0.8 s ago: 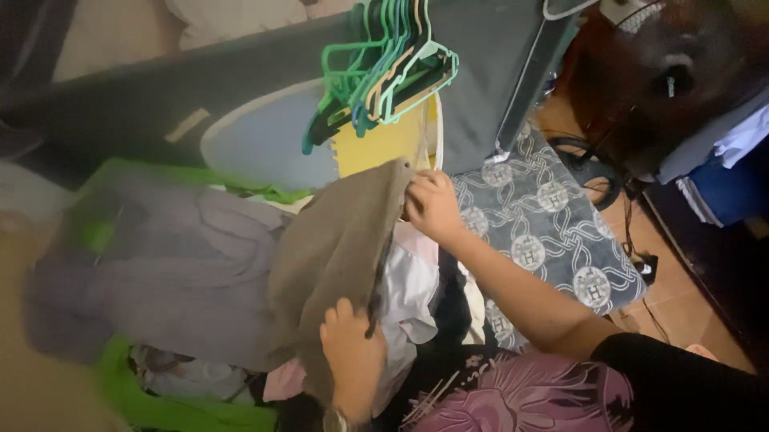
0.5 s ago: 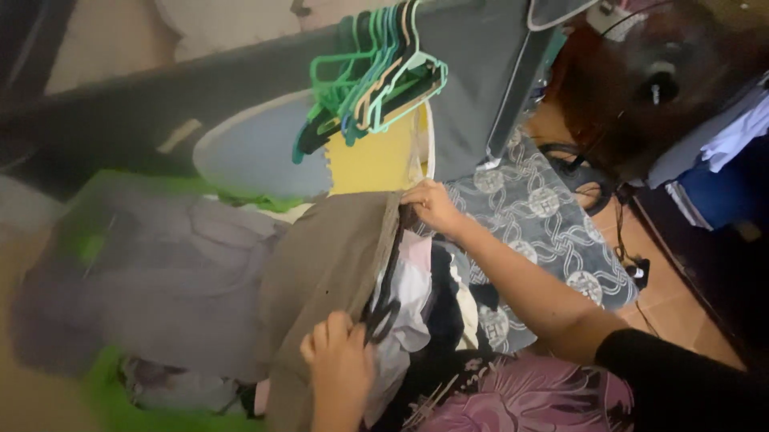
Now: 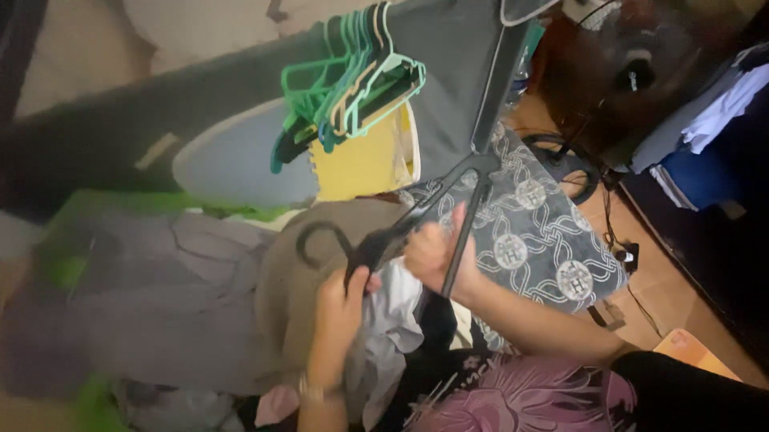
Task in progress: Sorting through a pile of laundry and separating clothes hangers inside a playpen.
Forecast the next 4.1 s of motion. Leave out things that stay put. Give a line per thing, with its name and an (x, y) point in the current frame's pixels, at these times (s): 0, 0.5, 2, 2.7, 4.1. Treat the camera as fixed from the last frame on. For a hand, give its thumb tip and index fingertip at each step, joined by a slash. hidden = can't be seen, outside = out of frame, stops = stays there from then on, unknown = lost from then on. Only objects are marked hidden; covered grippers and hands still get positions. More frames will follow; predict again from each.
black hanger: (411, 230) (416, 231) (403, 86) stops
gray-lavender shirt: (150, 300) (150, 300) (150, 300) (150, 300) (205, 307)
left hand: (361, 273)/(366, 281) (373, 265)/(372, 279) (412, 220)/(397, 195) (383, 195)/(365, 180) (166, 309)/(172, 339)
right hand: (462, 205)/(438, 250) (376, 252)/(377, 220) (450, 206)/(457, 171) (386, 263)/(377, 257) (308, 306)/(296, 281)

